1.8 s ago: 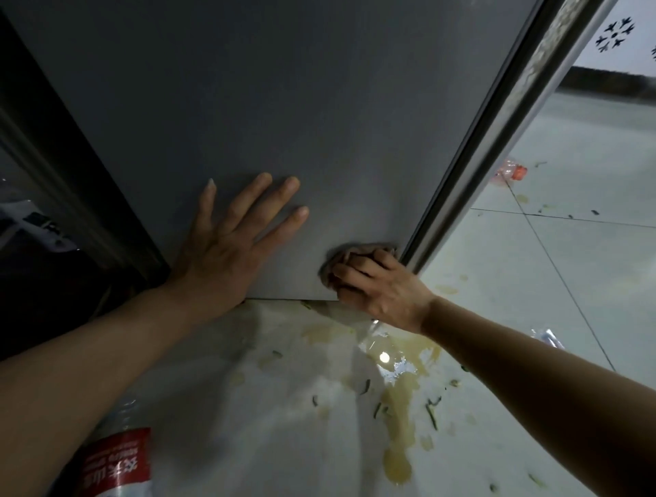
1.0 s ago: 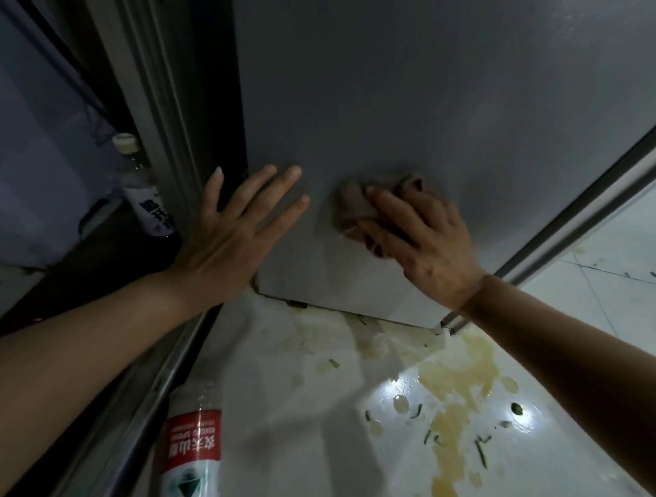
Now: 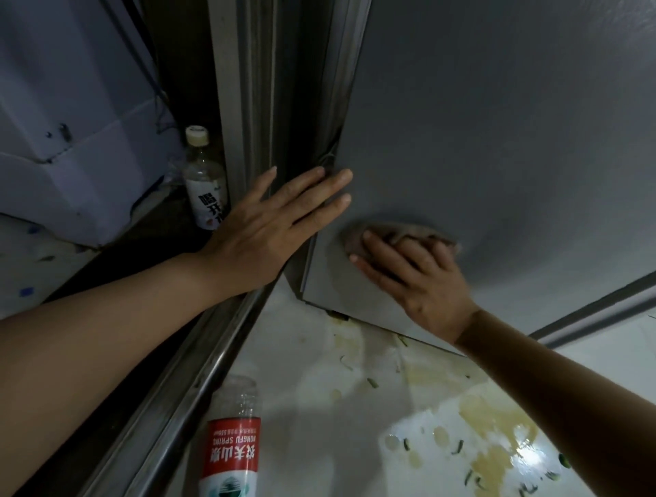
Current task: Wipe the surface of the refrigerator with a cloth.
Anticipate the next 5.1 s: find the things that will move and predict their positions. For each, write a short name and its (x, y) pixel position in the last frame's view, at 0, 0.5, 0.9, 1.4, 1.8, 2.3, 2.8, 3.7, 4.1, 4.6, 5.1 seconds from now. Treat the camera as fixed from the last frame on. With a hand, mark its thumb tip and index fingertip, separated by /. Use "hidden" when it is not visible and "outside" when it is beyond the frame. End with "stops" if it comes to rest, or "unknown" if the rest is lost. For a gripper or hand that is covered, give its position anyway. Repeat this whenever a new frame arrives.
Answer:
brown cloth: (395, 243) (393, 219) (369, 202) (330, 284) (412, 244) (462, 283) (449, 312) (540, 319) (480, 355) (456, 347) (365, 318)
left hand: (292, 219)/(343, 187) (276, 210)/(332, 179) (253, 233)/(286, 182) (264, 262)/(297, 206) (293, 268)/(339, 222) (331, 282)/(393, 243) (348, 294)/(409, 243) (386, 299)/(453, 261) (383, 303)/(447, 268) (317, 305)/(373, 266) (269, 292)/(316, 253)
right hand: (389, 262)/(359, 245) (374, 239)/(350, 220) (354, 217)/(332, 192) (334, 312)/(304, 296) (406, 260)/(382, 240) (461, 300)/(443, 279) (464, 335)/(430, 321) (545, 335)/(535, 322) (496, 374)/(466, 356) (472, 361)/(438, 347) (369, 320)/(350, 307)

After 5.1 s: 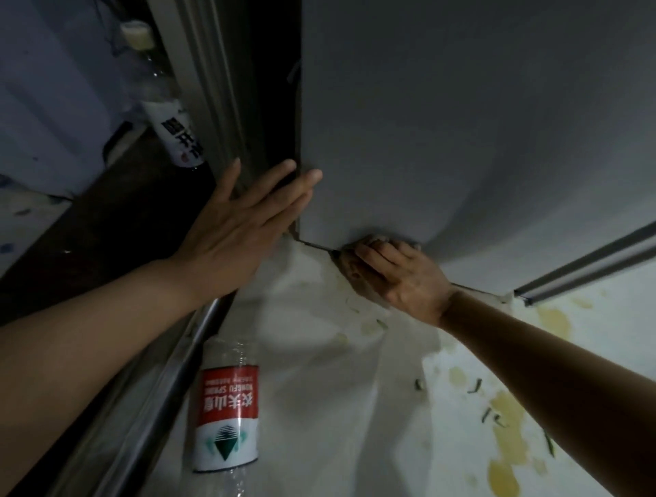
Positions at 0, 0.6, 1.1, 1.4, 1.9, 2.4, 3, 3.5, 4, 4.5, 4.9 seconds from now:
brown cloth: (369, 256) (311, 234) (405, 270) (484, 291) (565, 332) (551, 306) (553, 294) (607, 272) outside (628, 344) (622, 330)
left hand: (254, 232)/(304, 181) (240, 241)/(273, 189) (335, 233)/(396, 205) (346, 241)/(427, 215) (450, 266)/(484, 239) (542, 247)/(592, 229) (563, 236)/(593, 222) outside (591, 240)/outside (588, 266)/(612, 266) outside/(639, 264)
right hand: (374, 258)/(351, 245) (309, 258)/(288, 243) (427, 273)/(398, 276) (506, 312)/(481, 294) (588, 351)/(558, 319) (525, 313)/(540, 301) (528, 286)/(572, 285) (587, 273)/(640, 268) (652, 330)/outside (645, 363)/outside outside/(649, 296)

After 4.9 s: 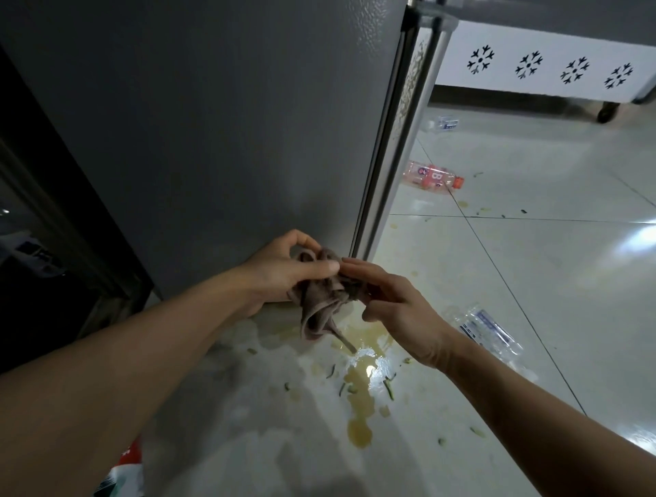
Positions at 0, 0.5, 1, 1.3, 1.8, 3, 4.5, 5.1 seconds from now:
brown cloth: (323, 292) (328, 301) (363, 284) (348, 312) (382, 324) (381, 212) outside outside
left hand: (334, 269)/(324, 254) (335, 283)/(328, 267) (354, 292)/(354, 265) (351, 305)/(352, 296) (340, 300)/(355, 286) (319, 196)/(350, 162) outside outside
right hand: (362, 316)/(334, 269) (348, 287)/(348, 283) (394, 253)/(379, 249) (399, 268)/(399, 253) (382, 321)/(393, 298) (363, 209)/(400, 189) outside unknown

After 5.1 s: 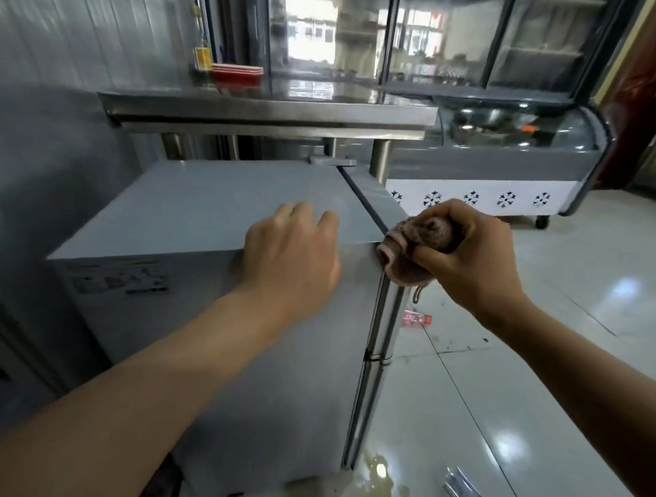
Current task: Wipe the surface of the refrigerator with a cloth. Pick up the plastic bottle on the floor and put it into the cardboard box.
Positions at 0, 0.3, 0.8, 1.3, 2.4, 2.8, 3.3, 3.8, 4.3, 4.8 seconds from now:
brown cloth: (412, 249) (413, 259) (433, 163) (431, 75) (377, 86) (377, 86) (377, 86) hidden hidden hidden
left hand: (318, 256)/(311, 247) (325, 234)/(321, 230) (288, 198)/(303, 186) (337, 53)/(342, 51) (327, 46)/(314, 34) (254, 56)/(237, 49) outside outside outside outside
right hand: (409, 247)/(415, 222) (425, 251)/(409, 216) (450, 138)/(434, 113) (445, 43)/(424, 34) (385, 73)/(355, 47) (417, 96)/(343, 52) outside/(265, 366) outside outside outside

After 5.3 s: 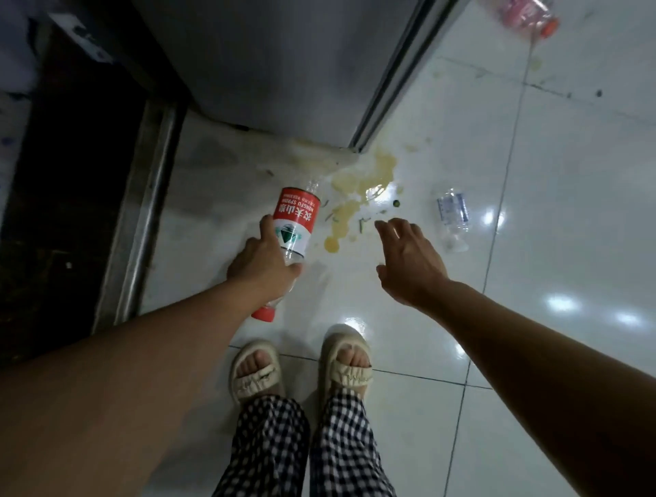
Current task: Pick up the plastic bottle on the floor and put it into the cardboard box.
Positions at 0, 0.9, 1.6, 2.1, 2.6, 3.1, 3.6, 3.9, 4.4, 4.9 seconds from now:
red-label water bottle with red cap: (291, 236) outside outside hidden hidden outside outside outside (532, 6) (511, 22)
clear bottle with blue label and white cap: (453, 215) (453, 215) (506, 189) outside outside outside outside outside outside outside
left hand: (302, 263)/(272, 217) (451, 232)/(429, 194) (482, 201)/(462, 160) outside outside outside outside outside (531, 24)/(501, 29) outside
right hand: (384, 260)/(379, 218) (467, 230)/(482, 203) (497, 205)/(528, 175) outside outside outside outside outside outside outside

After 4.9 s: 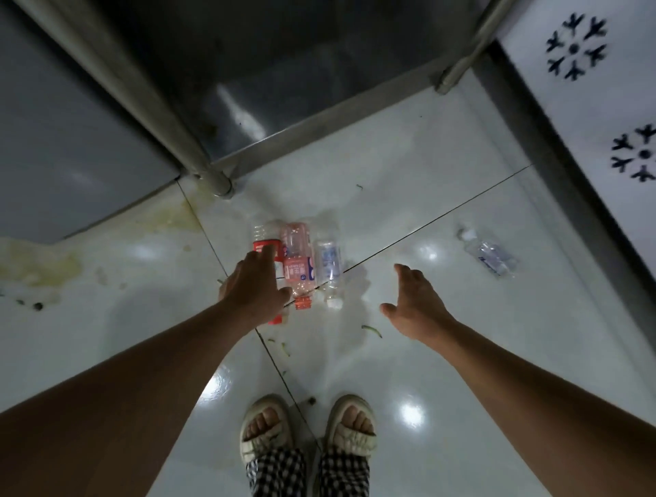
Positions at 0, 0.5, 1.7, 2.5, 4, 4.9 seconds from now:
clear bottle with purple label and white cap: (489, 253) (489, 253) (453, 258) (355, 267) hidden hidden
left hand: (292, 289)/(276, 244) (415, 281)/(399, 238) (405, 293)/(383, 269) (284, 316)/(263, 309) unknown
right hand: (382, 301)/(398, 263) (517, 287)/(533, 247) (459, 274)/(463, 241) (355, 276)/(358, 244) unknown

